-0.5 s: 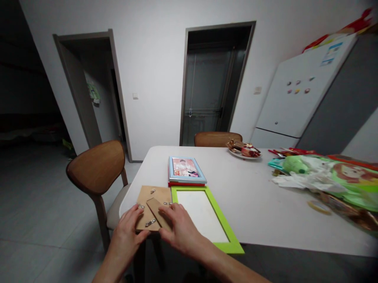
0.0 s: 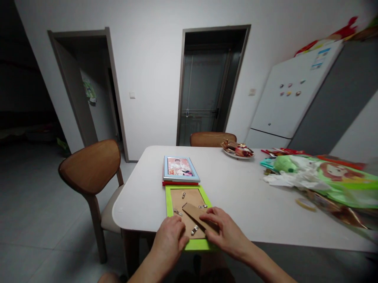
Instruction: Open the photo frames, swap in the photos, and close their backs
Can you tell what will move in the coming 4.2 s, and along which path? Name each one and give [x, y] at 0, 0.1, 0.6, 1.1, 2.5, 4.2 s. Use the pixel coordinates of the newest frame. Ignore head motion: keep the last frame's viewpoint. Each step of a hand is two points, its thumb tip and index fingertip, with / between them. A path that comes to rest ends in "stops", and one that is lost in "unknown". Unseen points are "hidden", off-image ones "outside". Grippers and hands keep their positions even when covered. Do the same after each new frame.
green photo frame: [190, 214] [190, 214] [189, 214] [189, 215] [186, 217] [219, 226]
brown backing board of the green frame: [191, 211] [190, 211] [190, 213] [189, 213] [186, 215] [218, 225]
left hand: [185, 236]/[187, 234] [186, 237]/[187, 236] [188, 257]/[185, 237] [186, 254]/[184, 232] [180, 256]/[180, 234] [212, 273]/[222, 251]
right hand: [209, 229]/[199, 219] [208, 231]/[198, 220] [205, 208]/[200, 206] [204, 213]/[200, 210] [179, 203]/[176, 203] unknown

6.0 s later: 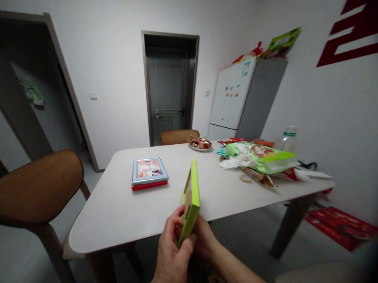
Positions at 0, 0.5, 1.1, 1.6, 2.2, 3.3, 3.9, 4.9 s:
green photo frame: [191, 200] [202, 190] [205, 186] [203, 190] stops
light blue photo frame: [149, 170] [149, 170] [149, 170] [147, 172] [149, 191] [150, 222] stops
brown backing board of the blue frame: hidden hidden hidden hidden [147, 190] [150, 220] stops
left hand: [192, 235]/[188, 225] [198, 209]/[188, 192] [182, 203]/[178, 192] [146, 189]/[145, 190] [145, 215]/[147, 196] [146, 263]/[149, 242] [145, 265]/[146, 241] [144, 265]/[146, 244]

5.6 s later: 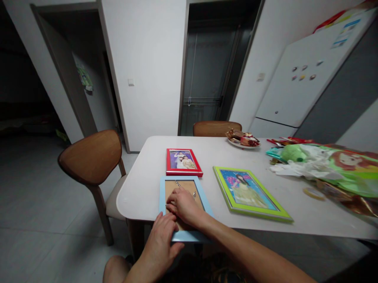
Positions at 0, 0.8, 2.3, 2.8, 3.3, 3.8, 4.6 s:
light blue photo frame: [184, 207] [185, 205] [190, 206] [194, 204] [194, 205] [193, 207] [191, 207]
brown backing board of the blue frame: [184, 200] [184, 204] [147, 199] [142, 202] [138, 202] stops
pink portrait photo with beige back: hidden hidden [189, 204] [191, 200] [168, 198] [164, 203] [167, 180]
left hand: [178, 243]/[180, 234] [179, 241]/[181, 231] [135, 200]/[131, 193] [156, 203]/[154, 190] [165, 203]/[164, 186] [150, 218]/[148, 211] [161, 197]/[162, 184]
right hand: [168, 204]/[167, 205] [180, 184]/[178, 181] [209, 202]/[206, 186] [211, 199]/[211, 181] [210, 198]/[211, 183] [209, 202]/[207, 193] [183, 189]/[184, 178]

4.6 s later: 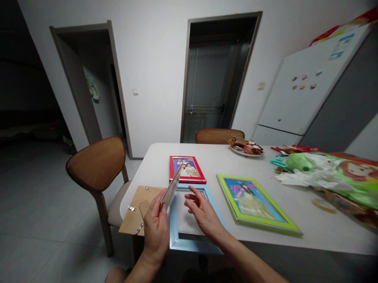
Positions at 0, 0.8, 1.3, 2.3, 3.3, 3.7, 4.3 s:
brown backing board of the blue frame: [142, 209] [142, 209] [142, 209] [186, 212] [197, 213] stops
pink portrait photo with beige back: [171, 189] [196, 212] [196, 213] [202, 197] hidden hidden hidden
left hand: [165, 205]/[167, 192] [187, 244]/[189, 226] [180, 244]/[183, 224] [175, 239]/[178, 220] [196, 255]/[193, 238] stops
right hand: [187, 199]/[188, 187] [206, 200]/[202, 191] [200, 204]/[199, 201] [207, 234]/[196, 219] [211, 209]/[206, 207] [214, 211]/[208, 210] [212, 214]/[205, 211]

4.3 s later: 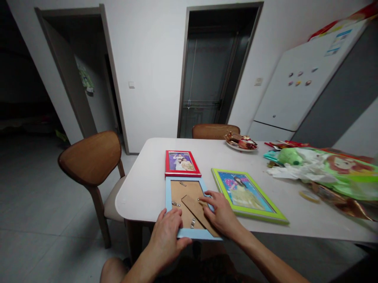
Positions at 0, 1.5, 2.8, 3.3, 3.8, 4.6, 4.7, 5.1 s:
light blue photo frame: [190, 206] [189, 205] [205, 190] [241, 179] [245, 188] stops
brown backing board of the blue frame: [190, 204] [189, 200] [205, 188] hidden hidden hidden hidden hidden
pink portrait photo with beige back: hidden hidden hidden [239, 177] [244, 186] stops
red photo frame with purple picture: [182, 163] [182, 163] [182, 163] [182, 163] [182, 163] [180, 170] [178, 175] [171, 179]
left hand: [189, 243]/[185, 228] [187, 242]/[182, 229] [199, 224]/[199, 217] [230, 193]/[217, 173] [227, 207]/[222, 190] [181, 191]/[183, 176] [183, 192]/[187, 180] [176, 186]/[182, 169]
right hand: [205, 205]/[198, 202] [173, 203]/[172, 207] [205, 195]/[197, 195] [253, 181]/[251, 174] [259, 184]/[259, 180] [190, 188]/[185, 181] [190, 196]/[185, 188] [187, 187]/[183, 169]

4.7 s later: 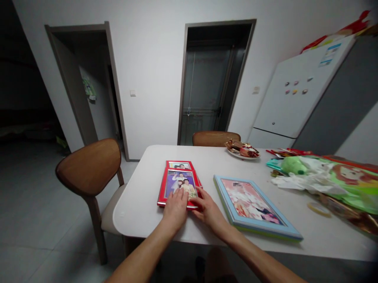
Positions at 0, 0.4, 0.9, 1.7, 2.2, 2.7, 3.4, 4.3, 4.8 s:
red photo frame with purple picture: [180, 187] [173, 193] [179, 224] [191, 227] stops
left hand: [185, 205]/[189, 193] [179, 201]/[184, 183] [166, 233]/[149, 213] [183, 273]/[178, 241] [181, 278]/[178, 254] [183, 280]/[178, 257] [181, 275]/[177, 255] [182, 275]/[176, 256] [180, 273]/[179, 237]
right hand: [193, 210]/[187, 201] [190, 203]/[185, 182] [183, 254]/[176, 218] [205, 218]/[197, 215] [182, 216]/[178, 215] [178, 205]/[176, 204] [200, 248]/[186, 243] [184, 207]/[180, 198] [195, 230]/[189, 212]

